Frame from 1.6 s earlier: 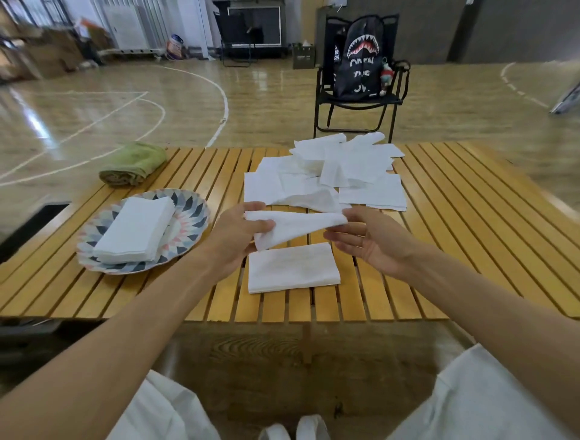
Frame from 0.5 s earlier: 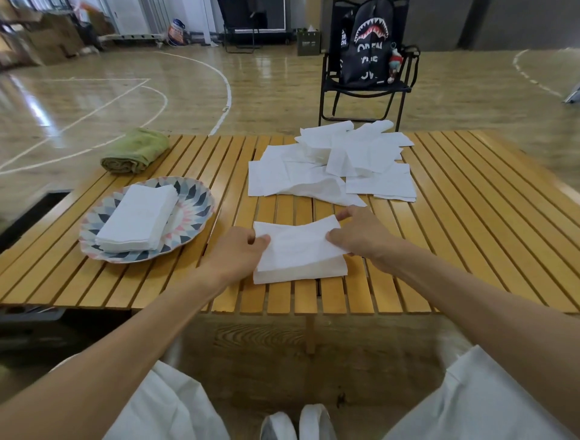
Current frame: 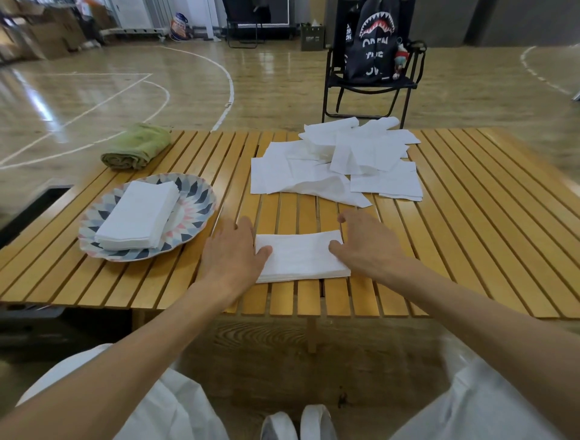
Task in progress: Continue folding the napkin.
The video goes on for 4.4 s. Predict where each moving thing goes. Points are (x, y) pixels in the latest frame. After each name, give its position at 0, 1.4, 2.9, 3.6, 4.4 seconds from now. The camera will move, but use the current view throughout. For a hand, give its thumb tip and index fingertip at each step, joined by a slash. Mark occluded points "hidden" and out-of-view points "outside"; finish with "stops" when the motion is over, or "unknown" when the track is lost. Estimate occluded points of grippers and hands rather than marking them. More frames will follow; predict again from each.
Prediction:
white paper napkin: (328, 189) (322, 176) (298, 230) (302, 252) (302, 252)
left hand: (270, 241)/(255, 234) (298, 167)/(303, 175) (269, 225)/(273, 209) (281, 246)/(283, 226) (281, 194)/(283, 199)
right hand: (331, 238)/(338, 215) (374, 141)/(361, 153) (336, 234)/(333, 227) (327, 235)/(329, 223) (302, 194)/(298, 199)

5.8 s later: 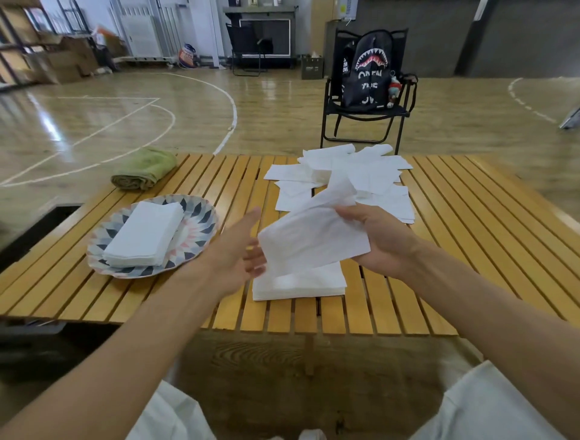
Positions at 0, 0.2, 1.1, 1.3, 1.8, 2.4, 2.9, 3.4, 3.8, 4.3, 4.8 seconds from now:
white paper napkin: (314, 235) (319, 240) (300, 240) (302, 242) (301, 243) (304, 256) (301, 266) stops
left hand: (267, 209)/(268, 235) (281, 227)/(273, 224) (272, 223)/(272, 211) (276, 224)/(275, 213) (268, 221)/(266, 215) (267, 230)/(264, 237) (269, 246)/(259, 238) (288, 262)/(292, 253) (289, 225)/(289, 217) (280, 222)/(285, 225) (282, 207)/(264, 193)
right hand: (334, 208)/(321, 204) (339, 211)/(325, 208) (336, 234)/(337, 209) (335, 235)/(332, 217) (337, 226)/(342, 223) (336, 226)/(336, 227) (327, 240)/(333, 232) (311, 267)/(309, 256) (310, 223)/(308, 219) (300, 215)/(305, 224) (326, 182)/(321, 175)

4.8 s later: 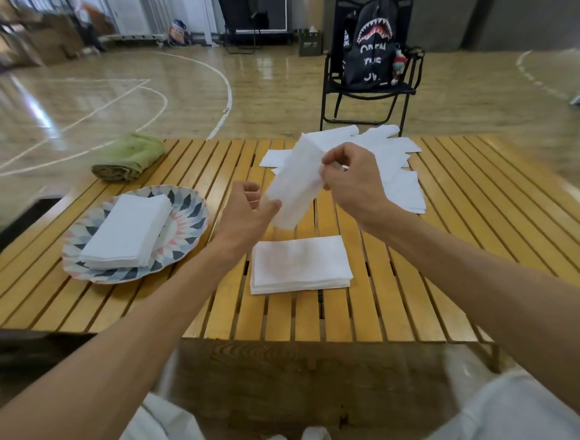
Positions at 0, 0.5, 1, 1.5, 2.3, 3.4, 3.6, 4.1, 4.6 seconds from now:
stack of white napkins: (300, 267) (300, 267) (300, 267) (300, 267) (301, 282) (302, 230) (304, 232) (306, 234) (296, 220)
white paper napkin: (295, 182) (318, 188) (306, 231) (302, 260) hidden hidden hidden hidden hidden
left hand: (279, 199)/(259, 183) (274, 225)/(289, 193) (265, 210)/(265, 217) (270, 239)/(257, 232) (309, 282)/(303, 258) (290, 236)/(301, 206) (296, 230)/(305, 203) (291, 240)/(299, 205) (279, 216)/(280, 203)
right hand: (329, 169)/(324, 162) (367, 191)/(349, 171) (346, 203)/(347, 222) (336, 240)/(348, 254) (332, 269)/(335, 259) (312, 231)/(308, 210) (310, 228)/(305, 205) (316, 234)/(307, 210) (306, 218)/(297, 201)

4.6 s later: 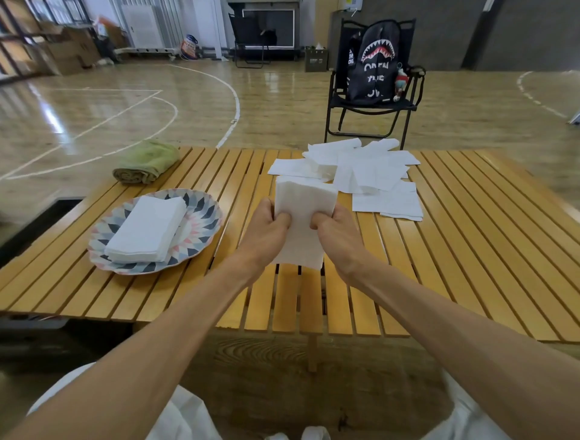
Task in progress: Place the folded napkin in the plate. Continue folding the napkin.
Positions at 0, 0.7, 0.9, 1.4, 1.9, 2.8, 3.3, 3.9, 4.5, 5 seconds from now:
stack of white napkins: (303, 222) (155, 201) (140, 210) (148, 221) stops
white paper napkin: hidden hidden hidden hidden hidden hidden (374, 200) (380, 199) (343, 238) (321, 242)
left hand: (288, 217)/(289, 206) (134, 192)/(132, 187) (120, 201)/(124, 196) (130, 212)/(132, 204) (148, 215)/(149, 204) (151, 217)/(148, 201) (273, 212)/(278, 198) (357, 217)/(358, 207) (328, 262)/(329, 247) (294, 223)/(298, 218)
right hand: (313, 220)/(304, 205) (181, 197)/(188, 181) (166, 204)/(170, 193) (165, 210)/(172, 204) (154, 217)/(165, 200) (154, 218)/(166, 200) (303, 209)/(298, 203) (376, 214)/(379, 207) (358, 241)/(355, 240) (333, 232)/(331, 214)

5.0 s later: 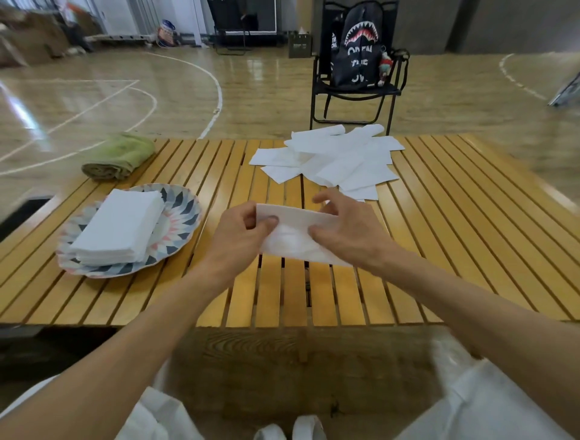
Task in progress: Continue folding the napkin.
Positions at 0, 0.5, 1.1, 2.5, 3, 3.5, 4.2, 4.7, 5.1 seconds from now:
white paper napkin: (297, 234) (299, 264) (294, 280) (294, 280) hidden hidden hidden hidden hidden
white paper napkin: (347, 210) (347, 210) (349, 221) (292, 262) (315, 249) stops
white paper napkin: (362, 193) (362, 193) (362, 193) (362, 193) (362, 193) (362, 193) (350, 195) (339, 197) (345, 187)
white paper napkin: hidden hidden hidden hidden hidden hidden hidden (381, 217) (355, 228)
white paper napkin: hidden hidden hidden hidden hidden hidden hidden (306, 195) (309, 207)
left hand: (273, 215)/(277, 210) (261, 250)/(256, 256) (264, 246)/(253, 221) (257, 244)/(252, 254) (261, 248)/(254, 229) (289, 254)/(296, 239) (297, 244)/(304, 232) (301, 229)/(293, 205) (294, 233)/(292, 216)
right hand: (314, 223)/(311, 204) (339, 232)/(343, 221) (342, 246)/(352, 236) (325, 250)/(332, 235) (324, 252)/(326, 234) (319, 247)/(319, 241) (347, 199)/(349, 200) (359, 164)/(349, 161) (376, 156)/(373, 153)

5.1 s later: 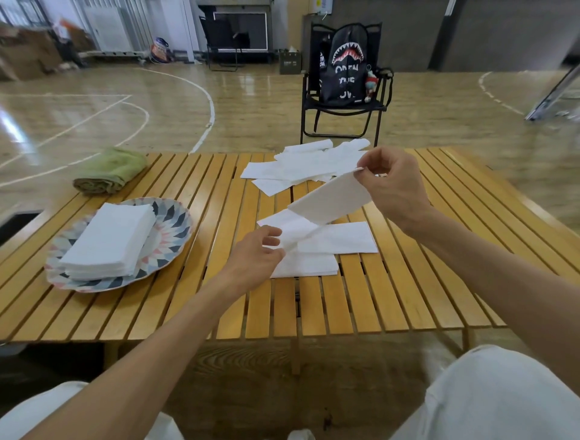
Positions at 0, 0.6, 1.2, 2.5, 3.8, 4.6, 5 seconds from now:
white paper napkin: (331, 200) (287, 223) (295, 257) (307, 274) hidden hidden hidden
white paper napkin: (340, 238) (340, 238) (340, 238) (350, 242) (294, 272) (302, 277) (302, 277)
white paper napkin: (286, 225) (286, 225) (286, 225) (286, 225) (286, 225) (286, 225) (329, 219)
left hand: (284, 244)/(282, 228) (259, 233)/(245, 212) (267, 256)/(268, 238) (311, 307)/(299, 248) (253, 257)/(250, 253) (300, 299)/(287, 247) (313, 234)/(298, 238)
right hand: (359, 170)/(356, 168) (333, 217)/(330, 213) (326, 250)/(324, 248) (355, 239)/(376, 234) (327, 253)/(322, 237) (297, 284)/(295, 241) (351, 227)/(364, 214)

